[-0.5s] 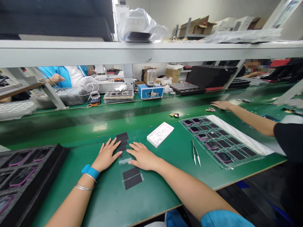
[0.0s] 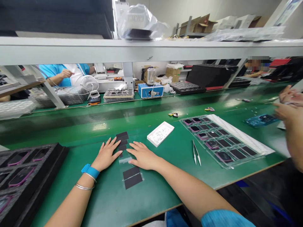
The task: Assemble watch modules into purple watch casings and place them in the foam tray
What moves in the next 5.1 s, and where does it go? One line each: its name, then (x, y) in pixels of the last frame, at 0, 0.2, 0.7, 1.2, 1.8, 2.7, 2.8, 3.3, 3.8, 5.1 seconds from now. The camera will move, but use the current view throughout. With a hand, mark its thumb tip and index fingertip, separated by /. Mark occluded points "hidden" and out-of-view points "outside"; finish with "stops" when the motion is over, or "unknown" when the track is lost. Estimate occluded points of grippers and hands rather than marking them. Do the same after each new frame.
black watch module with yellow battery: (173, 115) (173, 115) (173, 115) (173, 115) (173, 115) (146, 120) (145, 120) (138, 122) (114, 160) (121, 147)

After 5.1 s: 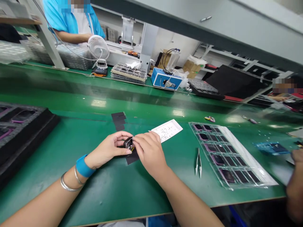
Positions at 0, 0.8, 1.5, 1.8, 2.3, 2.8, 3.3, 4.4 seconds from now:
black watch module with yellow battery: (129, 144) (129, 143) (125, 139) (128, 144) (128, 142) (125, 141) (125, 141) (127, 141)
left hand: (132, 151)/(133, 136) (135, 152)/(129, 138) (126, 144)/(127, 131) (133, 153)/(130, 138) (130, 148)/(130, 134) (128, 150)/(128, 134) (129, 151)/(129, 135) (130, 146)/(129, 133)
right hand: (136, 142)/(131, 140) (134, 140)/(131, 142) (133, 143)/(127, 139) (134, 141)/(132, 140) (136, 139)/(133, 138) (129, 146)/(128, 146) (129, 145)/(128, 146) (135, 143)/(133, 144)

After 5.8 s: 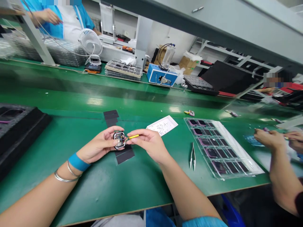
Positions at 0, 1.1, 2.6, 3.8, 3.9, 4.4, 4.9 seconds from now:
black watch module with yellow battery: (120, 140) (113, 142) (112, 142) (113, 146) (113, 145) (120, 147) (118, 143)
left hand: (121, 141)/(124, 131) (122, 138)/(123, 134) (124, 137)/(124, 133) (128, 141)/(129, 138) (127, 141)/(129, 137) (128, 143)/(131, 138) (123, 143)/(128, 135)
right hand: (132, 142)/(129, 135) (129, 146)/(126, 144) (129, 138)/(131, 140) (124, 146)/(126, 144) (124, 146)/(124, 144) (126, 138)/(125, 137) (124, 140)/(119, 141)

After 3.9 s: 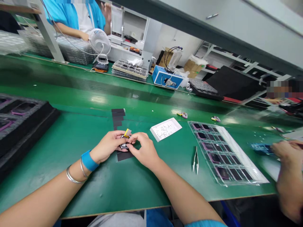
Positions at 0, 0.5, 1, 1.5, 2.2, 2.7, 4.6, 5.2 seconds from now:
black watch module with yellow battery: (125, 142) (127, 145) (126, 141) (126, 137) (126, 140) (128, 141) outside outside
left hand: (133, 140)/(134, 136) (134, 142)/(135, 138) (129, 141)/(133, 134) (130, 137)/(133, 128) (133, 139)/(135, 132) (135, 141)/(138, 138) unknown
right hand: (129, 145)/(129, 143) (132, 137)/(131, 136) (129, 139)/(125, 139) (130, 140)/(128, 129) (128, 144)/(127, 130) (125, 147)/(125, 132) (122, 150)/(119, 144) (125, 143)/(123, 141)

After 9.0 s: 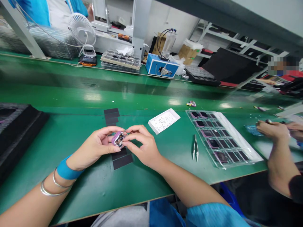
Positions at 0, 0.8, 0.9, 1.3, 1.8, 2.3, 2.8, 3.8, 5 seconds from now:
purple watch module with yellow battery: (118, 139) (120, 138) (120, 137) (119, 136) (121, 138) (122, 137) (120, 136) (123, 148) (115, 145)
left hand: (121, 148)/(123, 130) (122, 146)/(123, 129) (121, 145)/(123, 128) (121, 140)/(121, 126) (124, 144)/(123, 129) (124, 142)/(123, 127) (120, 138)/(122, 126) (128, 146)/(129, 141) (121, 140)/(123, 137)
right hand: (124, 142)/(123, 143) (123, 144)/(124, 145) (123, 143)/(124, 144) (160, 121)/(154, 121) (132, 137)/(129, 140) (127, 137)/(129, 134) (132, 144)/(132, 141) (125, 139)/(123, 141) (126, 150)/(127, 153)

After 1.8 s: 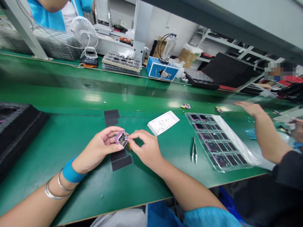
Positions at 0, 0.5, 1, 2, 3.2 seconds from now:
purple watch module with yellow battery: (122, 139) (122, 138) (120, 138) (123, 149) (115, 146)
left hand: (124, 146)/(124, 131) (124, 143)/(123, 129) (120, 139)/(122, 127) (127, 148)/(129, 143) (121, 142)/(123, 139)
right hand: (132, 139)/(129, 141) (127, 139)/(129, 136) (132, 146)/(132, 143) (125, 141)/(123, 142) (126, 152)/(127, 154)

